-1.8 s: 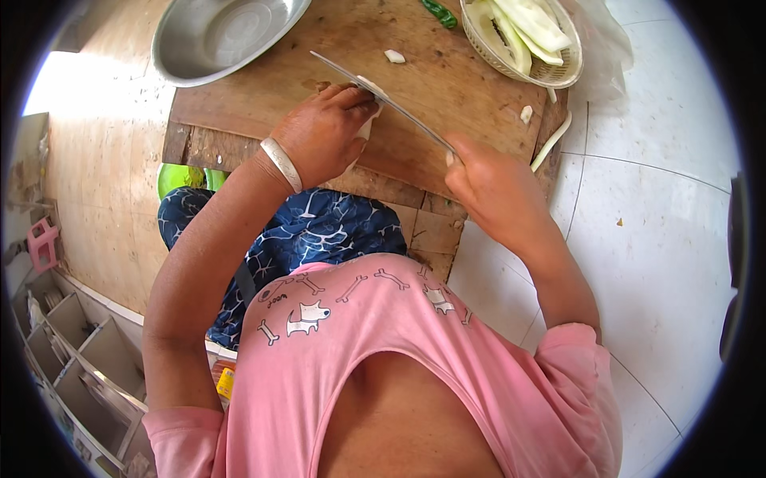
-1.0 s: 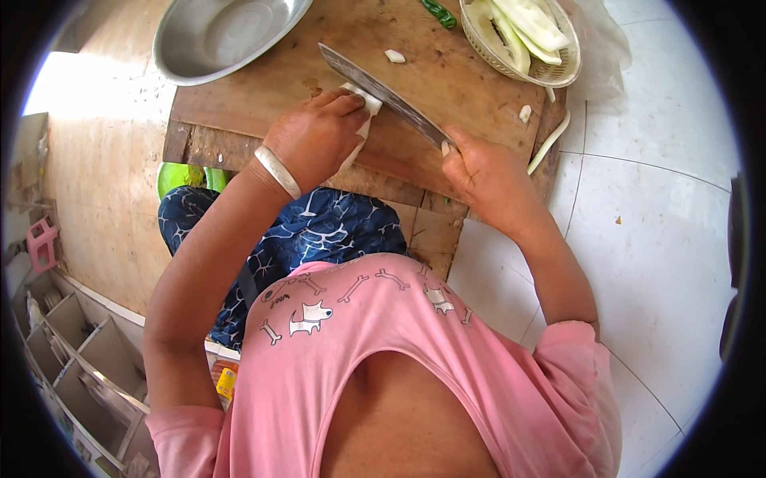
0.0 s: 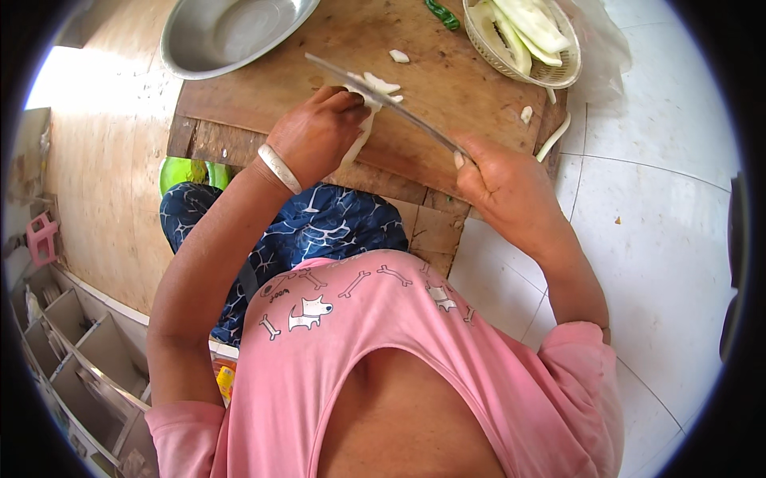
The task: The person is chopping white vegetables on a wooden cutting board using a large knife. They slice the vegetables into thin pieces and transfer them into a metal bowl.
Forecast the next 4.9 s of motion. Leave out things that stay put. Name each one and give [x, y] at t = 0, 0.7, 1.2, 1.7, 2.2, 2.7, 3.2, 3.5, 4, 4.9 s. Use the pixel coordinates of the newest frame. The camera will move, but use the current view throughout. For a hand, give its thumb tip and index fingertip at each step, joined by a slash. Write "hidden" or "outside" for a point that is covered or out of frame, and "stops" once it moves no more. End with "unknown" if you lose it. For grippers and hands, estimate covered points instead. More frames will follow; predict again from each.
left hand: [354, 131]/[370, 109] [356, 133]/[366, 114] [357, 136]/[367, 119] [354, 152]/[363, 120] [357, 148]/[365, 105] stops
right hand: [465, 165]/[456, 139] [461, 171]/[456, 147] [451, 159]/[449, 143] [440, 158]/[438, 143] [463, 160]/[457, 142] [473, 169]/[470, 150] [451, 153]/[450, 140] [462, 165]/[457, 145] [461, 157]/[457, 142] [461, 158]/[455, 146]

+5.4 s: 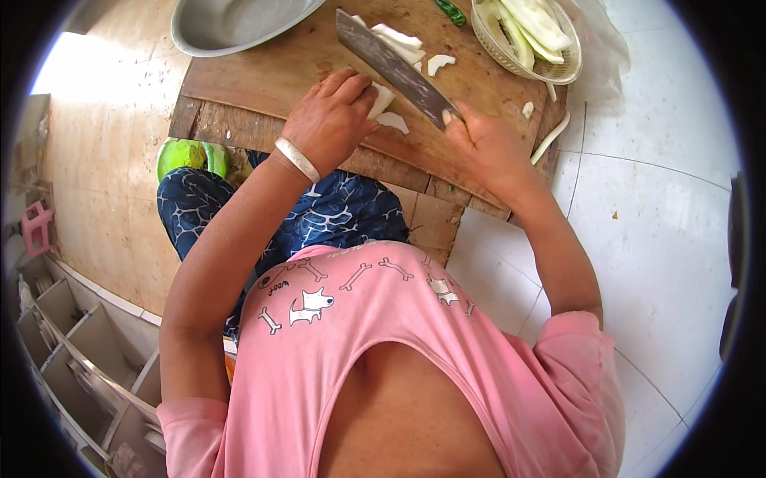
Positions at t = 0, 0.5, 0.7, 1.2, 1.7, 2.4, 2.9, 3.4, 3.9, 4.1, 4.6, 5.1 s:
steel cleaver with wooden handle: [393, 68] [385, 71] [389, 67] [397, 66] [393, 58] [387, 59] [397, 61] [393, 50] [398, 57] [393, 56] [402, 47] [385, 27]
peeled white gourd piece: [376, 98] [377, 96] [378, 93] [384, 90] [384, 84] [384, 87] [384, 84] [382, 82] [388, 79] [386, 80] [379, 75] [369, 64]
bunch of white gourd slices: [397, 43] [397, 43] [397, 43] [397, 43] [397, 43] [397, 43] [397, 43] [397, 43] [397, 43] [397, 43] [397, 43] [402, 26]
left hand: [371, 126]/[373, 89] [373, 119]/[373, 84] [368, 121]/[372, 87] [372, 113]/[379, 81] [375, 108]/[379, 82] [372, 104]/[379, 76] [369, 97]/[376, 74] [367, 99]/[380, 74] [369, 93]/[381, 73] [370, 95]/[381, 75] [371, 98]/[382, 77] [370, 109]/[384, 90]
right hand: [449, 122]/[449, 116] [453, 123]/[453, 120] [446, 118]/[446, 116] [465, 120]/[467, 122] [451, 105]/[456, 108] [445, 103]/[449, 102] [466, 111]/[473, 116] [446, 99]/[450, 103] [471, 107]/[479, 116] [462, 103]/[471, 108] [456, 90]/[457, 98] [479, 85]/[476, 64]

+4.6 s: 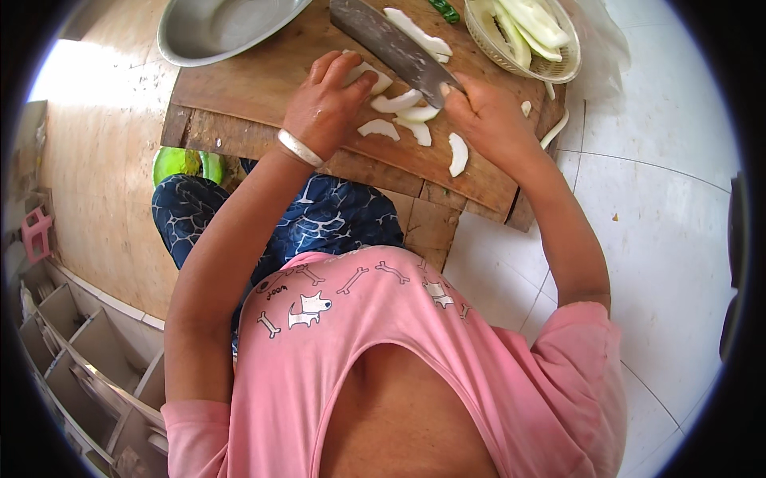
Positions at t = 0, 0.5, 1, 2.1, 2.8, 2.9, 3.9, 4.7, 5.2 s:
steel cleaver with wooden handle: [390, 47] [370, 27] outside [434, 120] [406, 74] [404, 72] [360, 81] [359, 78] [368, 82]
peeled white gourd piece: [369, 76] [355, 67] [355, 67] [361, 74] [363, 90] [364, 89] [362, 94] [365, 99] [356, 96]
bunch of white gourd slices: [418, 33] [386, 30] outside [229, 15] stops
left hand: [361, 101]/[371, 78] [356, 115]/[369, 95] [285, 4]/outside [355, 85]/[356, 53] [342, 108]/[361, 88] [343, 110]/[361, 90] [347, 116]/[363, 91] [346, 117]/[362, 95] [344, 119]/[359, 97]
right hand: [447, 90]/[450, 98] [471, 85]/[467, 64] outside [501, 169]/[498, 167] [469, 133]/[468, 131] [467, 132]/[468, 131] [434, 134]/[437, 126] [430, 130]/[438, 128] [445, 139]/[448, 133]

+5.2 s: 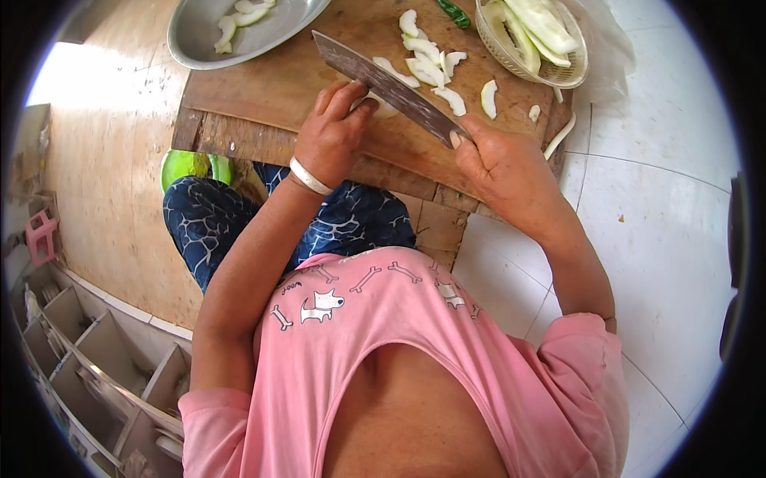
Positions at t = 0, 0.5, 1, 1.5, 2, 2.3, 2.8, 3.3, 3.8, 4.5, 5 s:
steel cleaver with wooden handle: [385, 87] [377, 80] [366, 93] [370, 87] [365, 89] [375, 80] [375, 93] [362, 88] [357, 59] [503, 101] [503, 184]
left hand: [359, 123]/[374, 101] [358, 121]/[365, 104] [355, 123]/[366, 105] [355, 122]/[361, 105] [356, 124]/[365, 106] [353, 121]/[362, 104] [355, 119]/[362, 103] [354, 116]/[362, 101] [371, 151]/[376, 139] [381, 18]/outside [445, 76]/[441, 46]
right hand: [461, 144]/[463, 138] [443, 135]/[444, 127] [443, 146]/[446, 135] [449, 141]/[449, 134] [434, 139]/[438, 133] [441, 134]/[444, 128] [452, 143]/[458, 143] [425, 134]/[433, 134] [472, 108]/[462, 79] [519, 188]/[522, 184] [495, 231]/[493, 236]

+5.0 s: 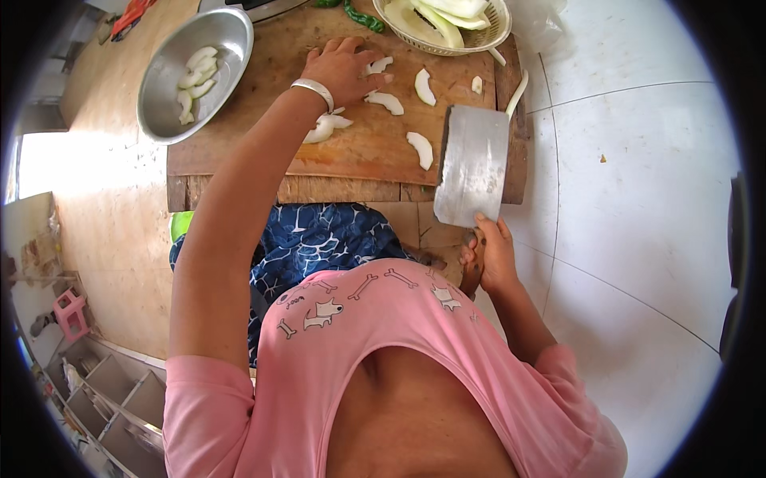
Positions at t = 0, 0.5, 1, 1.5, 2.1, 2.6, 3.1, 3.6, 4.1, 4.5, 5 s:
steel cleaver with wooden handle: [473, 165] [405, 137] [351, 132] [238, 80] [409, 116] [397, 111] [268, 76] [360, 115] [386, 139] [392, 133] [380, 93]
peeled white gourd piece: [455, 6] [455, 6] [455, 6] [455, 6] [455, 6] [455, 6] [455, 6] [455, 6] outside [331, 72] [313, 124]
pile of white gourd slices: [353, 96] [350, 89] [331, 91] [206, 44] [194, 81] stops
left hand: [383, 81]/[373, 55] [346, 103]/[320, 71] [355, 102]/[324, 74] [241, 34]/[212, 18] [350, 54]/[333, 34] [371, 75]/[367, 56] [242, 34]/[232, 23] outside [404, 8]/outside [331, 93]/[314, 53] [330, 124]/[322, 89]
right hand: [477, 213]/[479, 218] [407, 181]/[405, 186] [351, 180]/[350, 183] [255, 119]/[267, 131] [414, 174]/[414, 174] [400, 158]/[402, 167] [277, 147]/[275, 145] [386, 181]/[381, 176] [406, 196]/[400, 190] [413, 190]/[408, 183] [420, 161]/[430, 155]

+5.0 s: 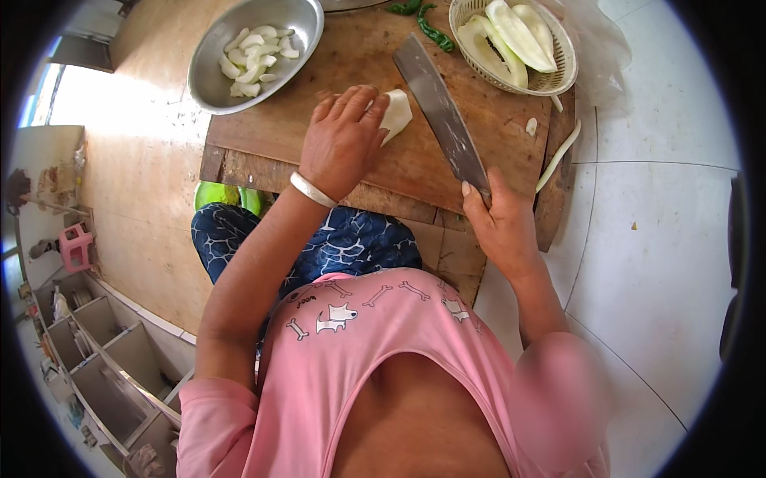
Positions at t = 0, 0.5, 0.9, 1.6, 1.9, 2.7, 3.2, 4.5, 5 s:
steel cleaver with wooden handle: [440, 114] [407, 109] [402, 105] [400, 101] [392, 99] [398, 99] [386, 103] [389, 105] [375, 111]
peeled white gourd piece: [369, 129] [362, 126] [361, 129] [361, 131] [360, 129] [359, 129] [357, 132] stops
left hand: [384, 132]/[384, 96] [389, 132]/[400, 108] [389, 135]/[400, 108] [390, 134]/[399, 110] [390, 135]/[400, 114] [389, 139]/[394, 120] [387, 141]/[393, 121] [383, 143]/[385, 127] [378, 148]/[384, 131]
right hand: [465, 191]/[475, 187] [450, 181]/[459, 168] [457, 178]/[469, 166] [456, 169]/[467, 160] [447, 159]/[458, 154] [452, 159]/[460, 155] [446, 159]/[454, 155] [445, 161]/[453, 157] [437, 163]/[445, 158]

